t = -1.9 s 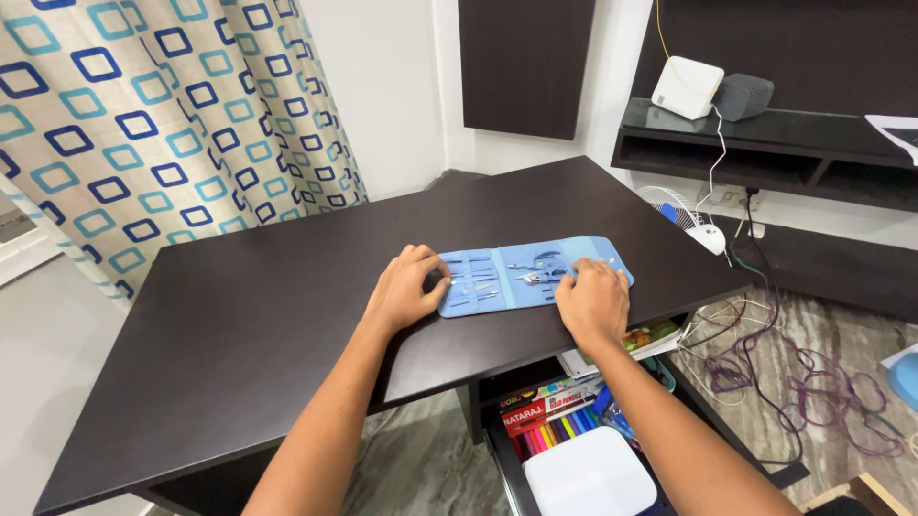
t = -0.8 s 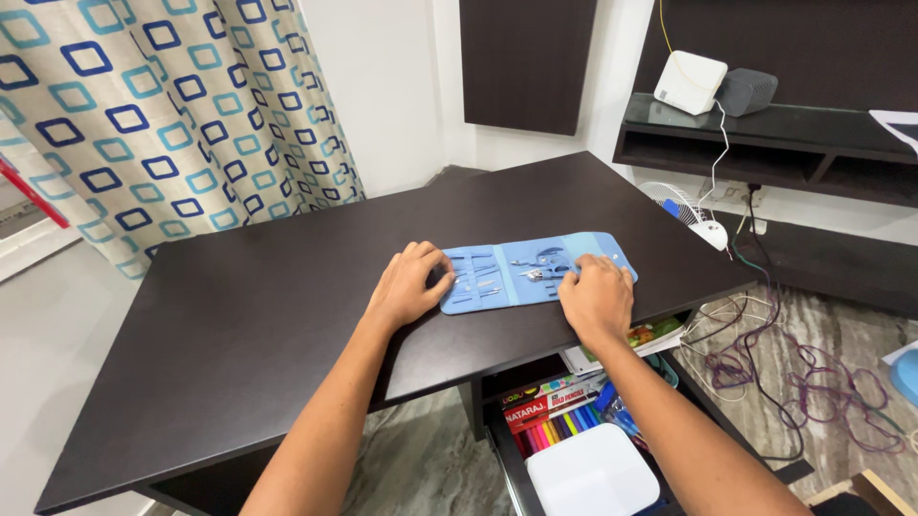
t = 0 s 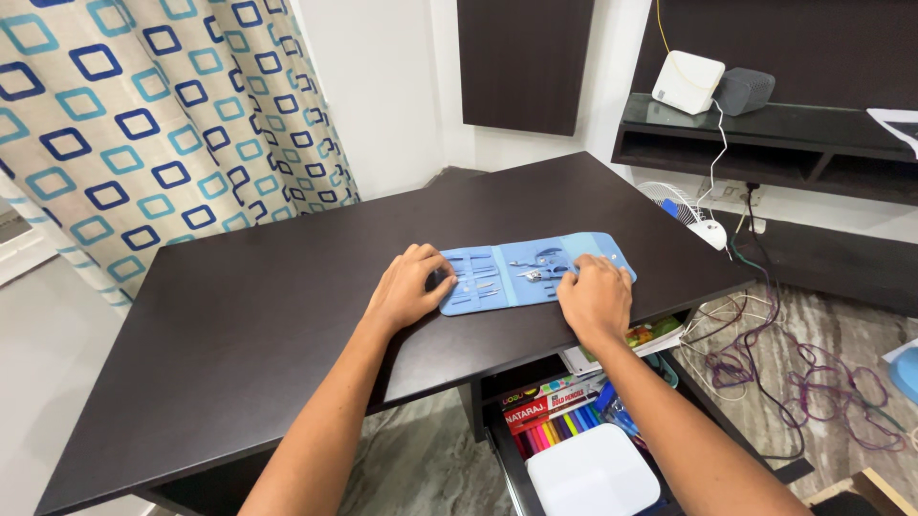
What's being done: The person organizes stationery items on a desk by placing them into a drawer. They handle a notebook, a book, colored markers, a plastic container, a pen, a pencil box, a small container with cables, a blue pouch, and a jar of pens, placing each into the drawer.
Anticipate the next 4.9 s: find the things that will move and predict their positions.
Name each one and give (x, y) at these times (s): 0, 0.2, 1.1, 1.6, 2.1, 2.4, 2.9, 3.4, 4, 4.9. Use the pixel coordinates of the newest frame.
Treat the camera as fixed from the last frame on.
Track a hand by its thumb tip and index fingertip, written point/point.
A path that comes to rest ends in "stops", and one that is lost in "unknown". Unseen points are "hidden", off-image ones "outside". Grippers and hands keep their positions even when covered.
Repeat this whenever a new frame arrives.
blue manicure pouch: (531, 272) (531, 271) (526, 271) (566, 263) (539, 268) (535, 269) (536, 269) (534, 270) (537, 269) (547, 262)
left hand: (453, 281)/(450, 277) (456, 276)/(447, 258) (459, 281)/(430, 224) (539, 267)/(530, 245) (543, 297)/(535, 275) (543, 298)/(536, 276) (544, 298)/(537, 275) (544, 298)/(536, 277) (526, 290)/(520, 271) (528, 296)/(507, 232)
right hand: (572, 273)/(578, 266) (574, 271)/(587, 255) (599, 256)/(604, 251) (603, 254)/(611, 246) (563, 279)/(547, 266) (557, 276)/(543, 266) (564, 267)/(556, 260) (561, 283)/(540, 267) (550, 296)/(541, 265) (556, 279)/(583, 218)

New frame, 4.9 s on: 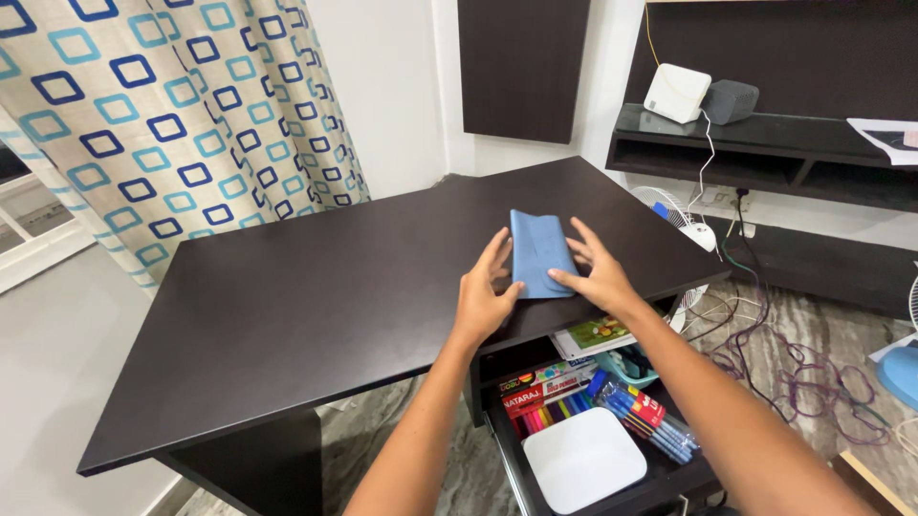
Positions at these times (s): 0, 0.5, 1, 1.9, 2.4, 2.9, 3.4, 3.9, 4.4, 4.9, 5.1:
blue manicure pouch: (541, 257) (556, 278) (542, 272) (542, 263) (534, 272) (551, 263) (548, 257) (564, 277) (621, 370) (581, 408) (556, 414)
left hand: (522, 287)/(502, 227) (533, 289)/(512, 246) (523, 287)/(499, 239) (513, 283)/(513, 261) (503, 285)/(516, 264) (498, 282)/(482, 240) (517, 281)/(512, 264) (524, 287)/(516, 268) (533, 306)/(528, 296) stops
right hand: (549, 273)/(575, 216) (560, 274)/(573, 241) (559, 270)/(576, 252) (574, 268)/(567, 255) (588, 263)/(558, 263) (578, 262)/(591, 249) (575, 262)/(593, 245) (569, 288)/(572, 269) (619, 381)/(636, 375) (622, 424)/(604, 402) (588, 427)/(571, 413)

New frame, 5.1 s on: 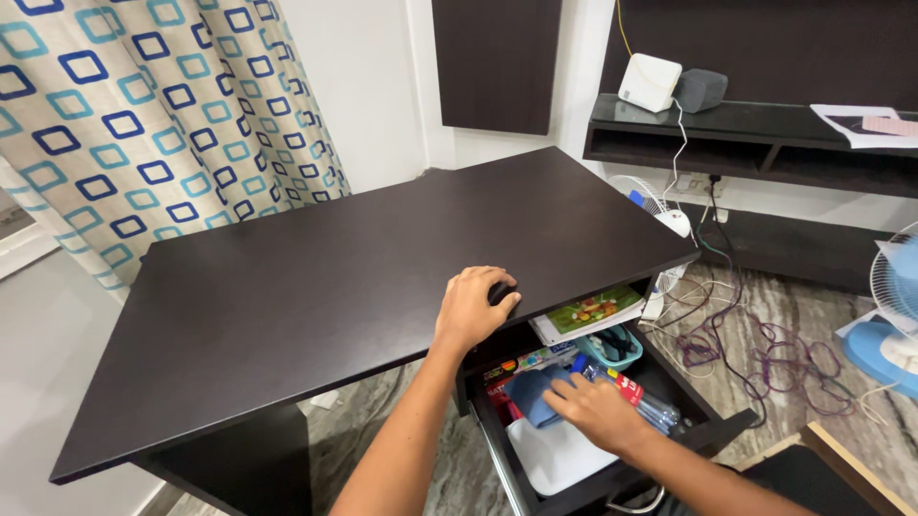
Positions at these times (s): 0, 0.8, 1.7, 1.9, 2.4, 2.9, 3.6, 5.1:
blue manicure pouch: (541, 393) (521, 372) stops
clear jar of pens with blue lid: (625, 394) (625, 394) (625, 394) (620, 391) (623, 396) (631, 356) (555, 368) (523, 332)
left hand: (516, 296)/(510, 285) (513, 298)/(509, 287) (516, 298)/(511, 286) (516, 297)/(511, 285) (512, 296)/(508, 284) (514, 297)/(509, 285) (515, 297)/(510, 285) (486, 300)/(498, 283)
right hand: (572, 407)/(555, 394) (532, 406)/(515, 385) (599, 394)/(600, 374) (627, 410)/(635, 373) (635, 426)/(636, 386) (611, 396)/(633, 339) (555, 399)/(569, 361) (504, 337)/(524, 317)

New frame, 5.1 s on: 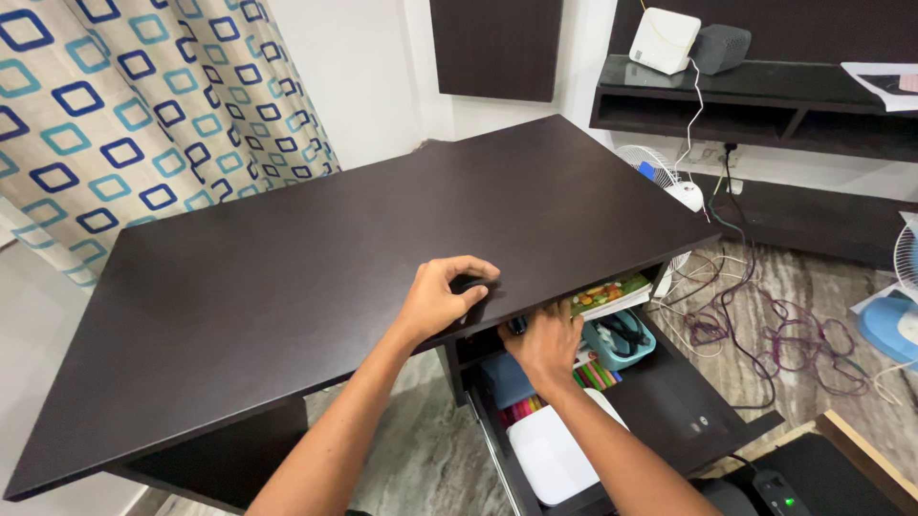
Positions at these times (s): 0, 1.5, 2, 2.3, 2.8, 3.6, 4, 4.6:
clear jar of pens with blue lid: (522, 325) hidden hidden (500, 324) stops
dark wooden desk drawer: (614, 409) (614, 409) (614, 409) (617, 417) (587, 391) (558, 348) stops
right hand: (502, 326)/(524, 304) (497, 293)/(499, 286) (521, 354)/(547, 318) (582, 475)/(585, 419) (545, 409)/(550, 361) (513, 324)/(525, 311) (518, 333)/(527, 311) (516, 342)/(525, 313)

